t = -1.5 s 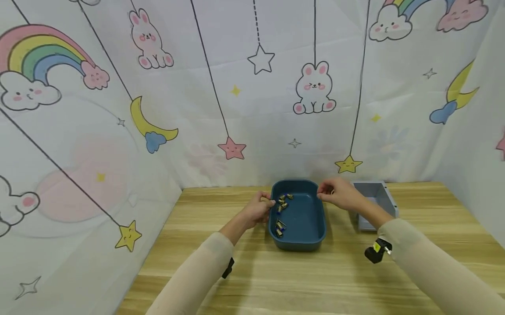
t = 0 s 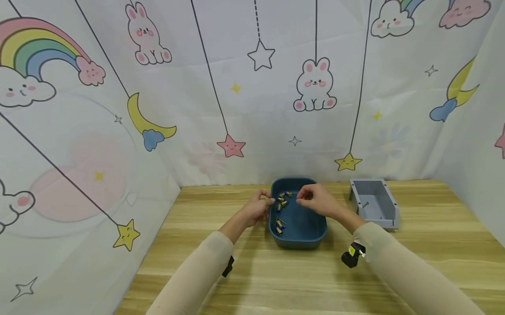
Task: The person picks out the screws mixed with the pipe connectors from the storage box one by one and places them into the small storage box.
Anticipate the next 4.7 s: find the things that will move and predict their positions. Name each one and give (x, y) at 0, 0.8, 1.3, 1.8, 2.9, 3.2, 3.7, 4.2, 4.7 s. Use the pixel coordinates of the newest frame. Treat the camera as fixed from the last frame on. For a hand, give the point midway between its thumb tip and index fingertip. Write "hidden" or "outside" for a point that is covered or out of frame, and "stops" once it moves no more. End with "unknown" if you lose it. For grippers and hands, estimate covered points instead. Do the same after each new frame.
right hand: (292, 200) (286, 203) (282, 205) (280, 208) (277, 216) stops

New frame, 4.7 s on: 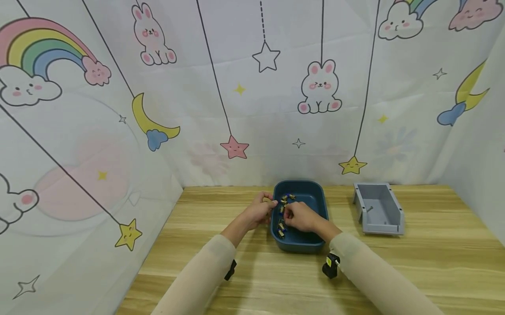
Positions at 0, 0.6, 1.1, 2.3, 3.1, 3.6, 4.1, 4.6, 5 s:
small metal screw: hidden hidden (284, 217) (285, 208) (290, 204) (293, 204) (296, 204) (303, 202) (308, 203)
right hand: (281, 219) (281, 218) (281, 218) (282, 206) (285, 201) (289, 203) (293, 204) (300, 202) (305, 203)

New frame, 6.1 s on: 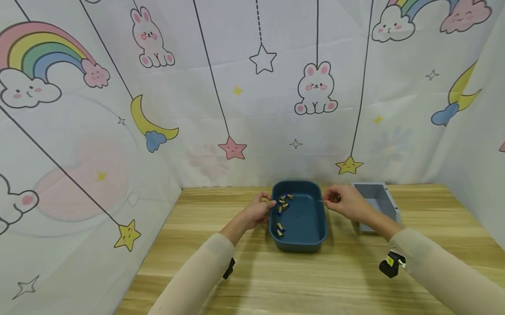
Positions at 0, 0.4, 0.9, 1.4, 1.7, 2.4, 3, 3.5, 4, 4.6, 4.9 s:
small metal screw: (322, 201) (324, 200) (328, 200) (335, 198) (339, 197) (346, 194) (352, 195) (355, 194) (359, 194) (365, 193) hidden
right hand: (318, 201) (320, 201) (325, 200) (332, 199) (334, 198) (341, 195) (347, 196) (349, 195) (353, 194) (358, 194) (358, 194)

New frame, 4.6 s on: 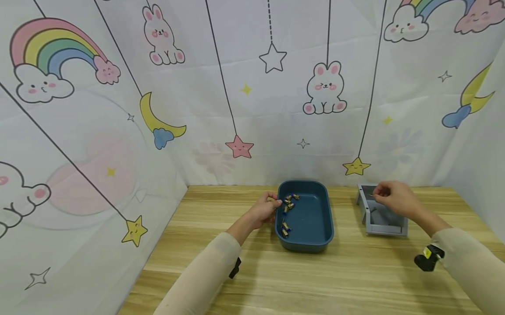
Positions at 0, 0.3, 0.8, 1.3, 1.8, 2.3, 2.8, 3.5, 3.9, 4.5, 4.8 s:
right hand: (366, 195) (366, 195) (362, 195) (351, 194) (341, 194) (334, 195) (325, 198) (318, 201) (317, 202) (315, 204) (311, 204)

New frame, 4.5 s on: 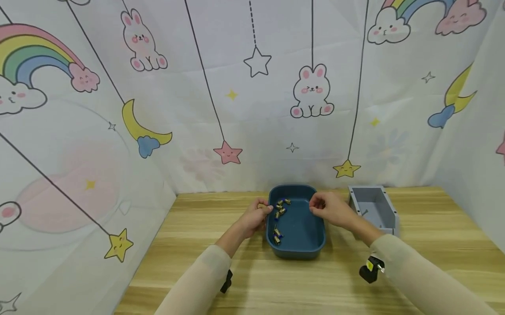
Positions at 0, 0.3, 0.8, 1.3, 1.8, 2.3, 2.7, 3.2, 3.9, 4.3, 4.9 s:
right hand: (306, 208) (302, 208) (291, 211) (285, 213) (278, 215) (274, 221) (275, 225) (275, 229) stops

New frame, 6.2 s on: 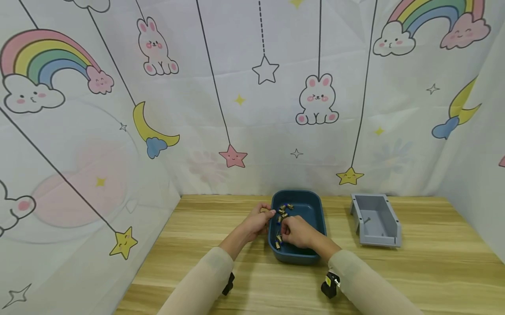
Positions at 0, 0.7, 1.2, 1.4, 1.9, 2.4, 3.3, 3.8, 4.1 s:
small metal screw: hidden (282, 234) (281, 232) (281, 230) (284, 228) (290, 225) (300, 223) (306, 222) (312, 219)
right hand: (279, 233) (279, 231) (278, 230) (278, 228) (281, 226) (286, 224) (298, 222) (304, 221) (309, 218)

